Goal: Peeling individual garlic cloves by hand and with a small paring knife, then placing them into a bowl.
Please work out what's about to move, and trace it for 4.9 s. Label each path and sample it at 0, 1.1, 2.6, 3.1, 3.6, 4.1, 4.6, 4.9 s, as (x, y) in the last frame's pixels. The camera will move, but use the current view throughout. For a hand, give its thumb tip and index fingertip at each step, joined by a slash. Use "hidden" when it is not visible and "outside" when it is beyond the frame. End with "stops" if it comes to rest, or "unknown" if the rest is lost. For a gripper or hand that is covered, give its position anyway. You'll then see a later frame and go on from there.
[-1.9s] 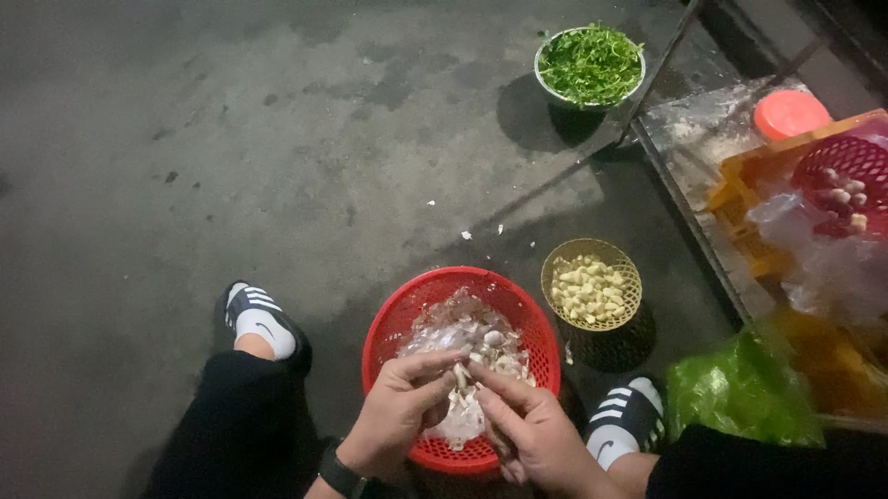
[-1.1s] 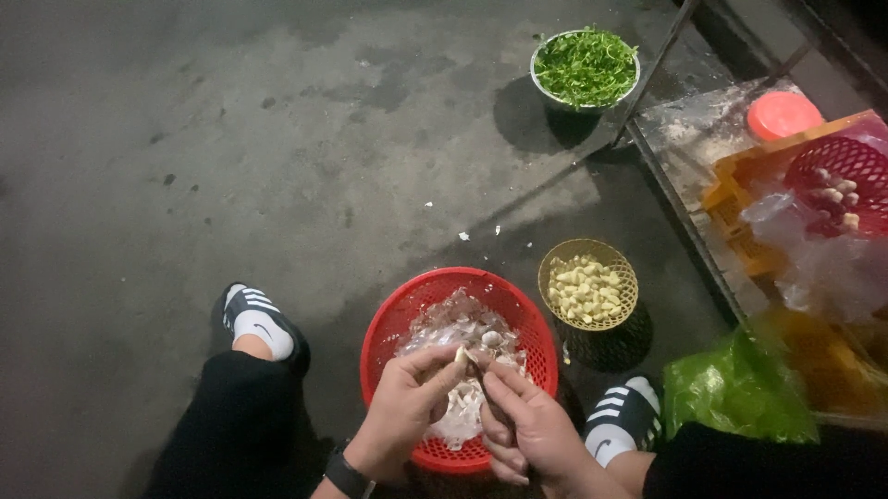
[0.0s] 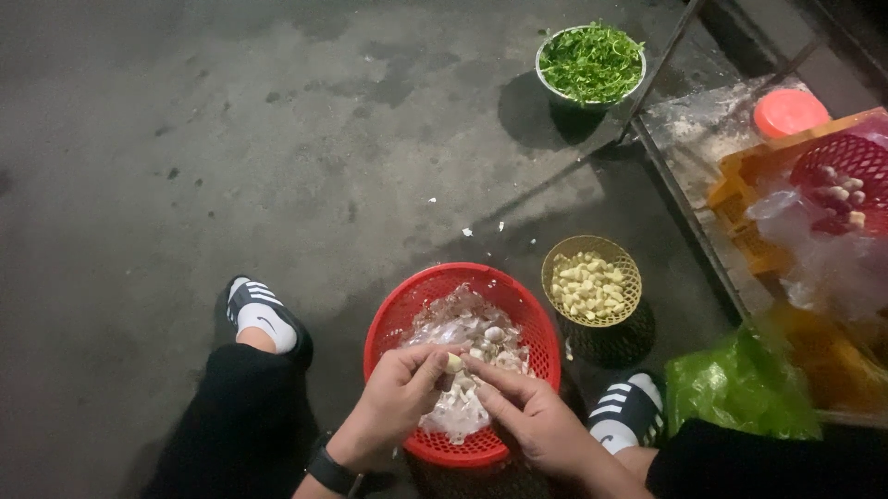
small paring knife: (475, 383) (497, 388) (490, 386) (484, 394) (486, 385) (482, 382) stops
garlic clove: (452, 362) (456, 357) (475, 375) (471, 372) (455, 353) (455, 353) (462, 360) (461, 361)
left hand: (448, 353)/(472, 359) (457, 358)/(470, 349) (472, 375)/(477, 383) (478, 377)/(485, 376) (452, 353)/(445, 346) (450, 356)/(449, 348) (465, 364)/(464, 351) (460, 363)/(462, 351)
right hand: (477, 391)/(458, 360) (491, 376)/(468, 357) (491, 378)/(469, 345) (482, 385)/(465, 352) (481, 388)/(466, 346) (479, 392)/(464, 348) (481, 387)/(469, 343) (485, 383)/(467, 354)

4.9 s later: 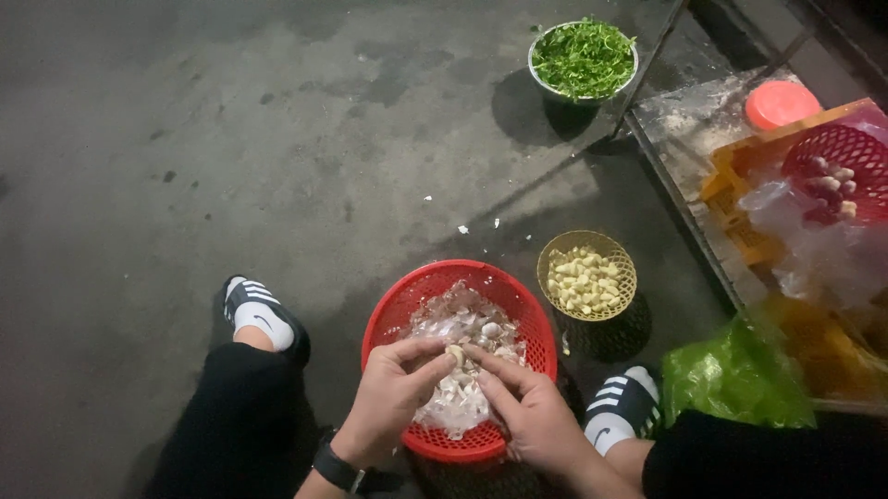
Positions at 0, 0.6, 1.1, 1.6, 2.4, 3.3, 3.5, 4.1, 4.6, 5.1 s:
small paring knife: (477, 373) (476, 373) (479, 376) (473, 376) (487, 389) (479, 374) (477, 374) (480, 375) (490, 391) (484, 385)
left hand: (454, 359)/(456, 347) (453, 357)/(458, 350) (451, 359)/(466, 353) (451, 360)/(465, 355) (455, 353)/(467, 354) (451, 342)/(447, 351) (452, 341)/(448, 347) (455, 351)/(455, 363) (454, 353)/(465, 342) (444, 341)/(454, 338)

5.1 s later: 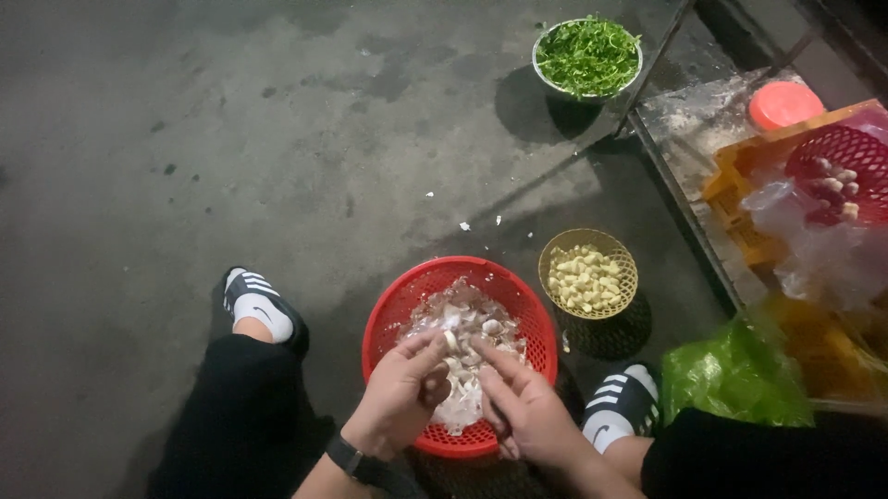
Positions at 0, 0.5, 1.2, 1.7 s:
right hand: (481, 378)/(468, 335) (472, 381)/(459, 346) (485, 373)/(468, 344) (497, 363)/(482, 328)

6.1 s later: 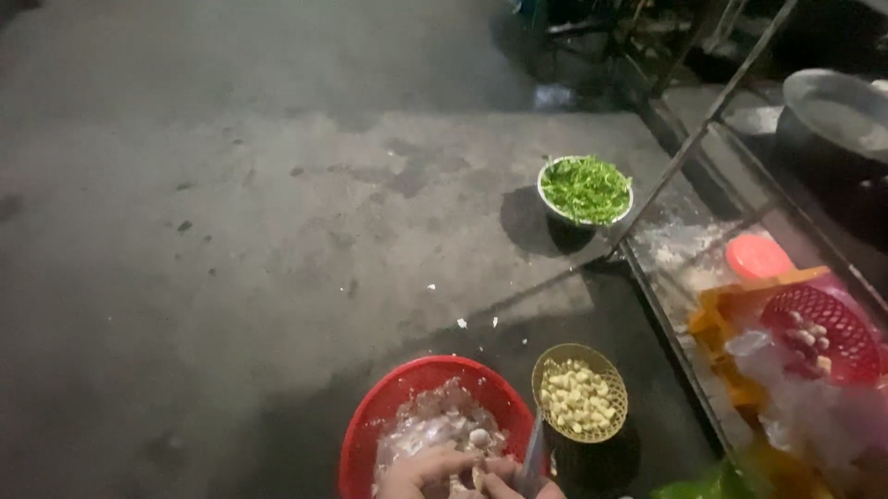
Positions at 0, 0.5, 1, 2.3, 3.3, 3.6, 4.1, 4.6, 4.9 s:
small paring knife: hidden (521, 476) (519, 479) (511, 498) outside outside outside outside outside
garlic clove: (476, 477) (473, 483) (471, 490) (457, 483) (445, 474) (448, 477) stops
left hand: (479, 497)/(488, 460) (473, 490)/(485, 471) (475, 498)/(480, 490) (458, 476)/(466, 479) (449, 476)/(460, 470) (452, 481)/(465, 474) (449, 479)/(465, 473) (452, 482)/(466, 482) (451, 486)/(466, 473)

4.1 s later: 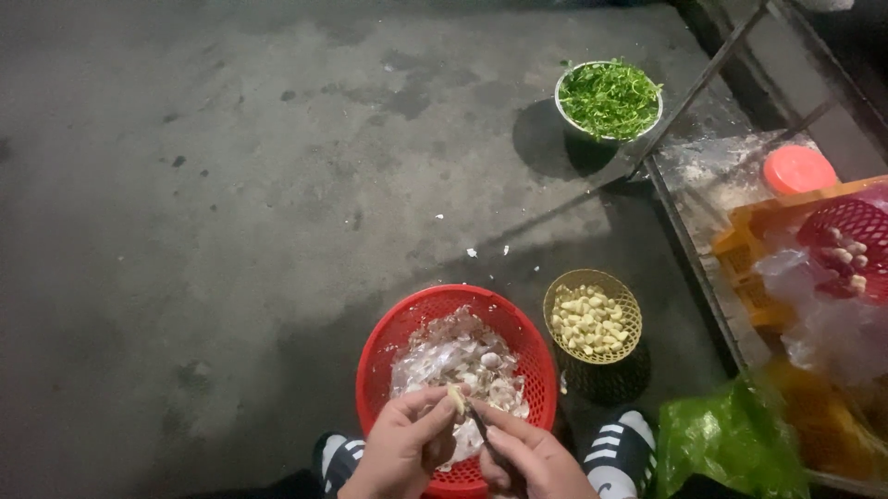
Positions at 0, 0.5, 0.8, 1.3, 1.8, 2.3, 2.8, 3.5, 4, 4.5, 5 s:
small paring knife: (486, 434) (484, 428) (492, 436) (490, 436) (496, 429) (485, 425) (474, 421) (475, 427) (481, 427) (491, 428) (503, 425)
left hand: (456, 399)/(473, 393) (459, 402)/(473, 401) (458, 405)/(473, 393) (458, 392)/(457, 406) (462, 400)/(474, 401) (450, 391)/(466, 384) (447, 386)/(458, 399) (448, 392)/(444, 404) (451, 396)/(438, 418) (453, 398)/(470, 395) (455, 406)/(467, 394)
right hand: (489, 432)/(464, 396) (486, 431)/(464, 390) (496, 421)/(467, 400) (490, 429)/(466, 393) (499, 420)/(478, 386) (485, 434)/(472, 387) (476, 439)/(464, 392) (480, 444)/(465, 400) (485, 437)/(465, 400) (495, 431)/(475, 392) (505, 420)/(483, 383)

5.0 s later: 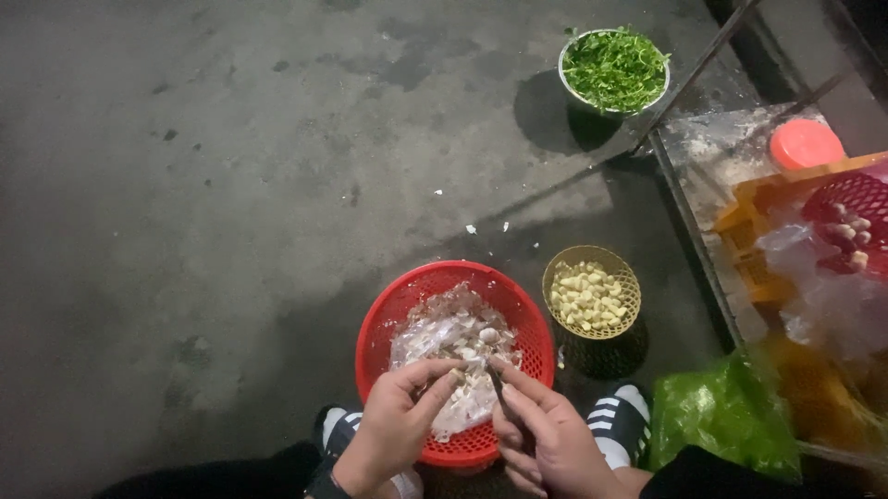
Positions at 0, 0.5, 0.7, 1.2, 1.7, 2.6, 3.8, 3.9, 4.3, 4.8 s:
small paring knife: (504, 398) (490, 399) (493, 393) (474, 401) (473, 400) hidden (506, 400) (501, 401) (484, 411) (490, 402)
garlic clove: hidden hidden hidden hidden hidden hidden (464, 375) (465, 383) (444, 406) (453, 406)
left hand: (456, 378)/(468, 367) (455, 376)/(463, 372) (449, 368)/(459, 366) (457, 382)/(462, 381) (453, 387)/(456, 386) (471, 350)/(471, 356) (460, 364)/(463, 347) (460, 370)/(462, 352) (441, 355)/(465, 351) (456, 370)/(476, 358)
right hand: (505, 392)/(483, 357) (488, 404)/(473, 361) (491, 398)/(479, 354) (478, 420)/(460, 370) (477, 415)/(460, 377) (508, 386)/(493, 378) (469, 397)/(475, 383) (458, 394)/(467, 391) (456, 425)/(451, 381) (474, 406)/(463, 389)

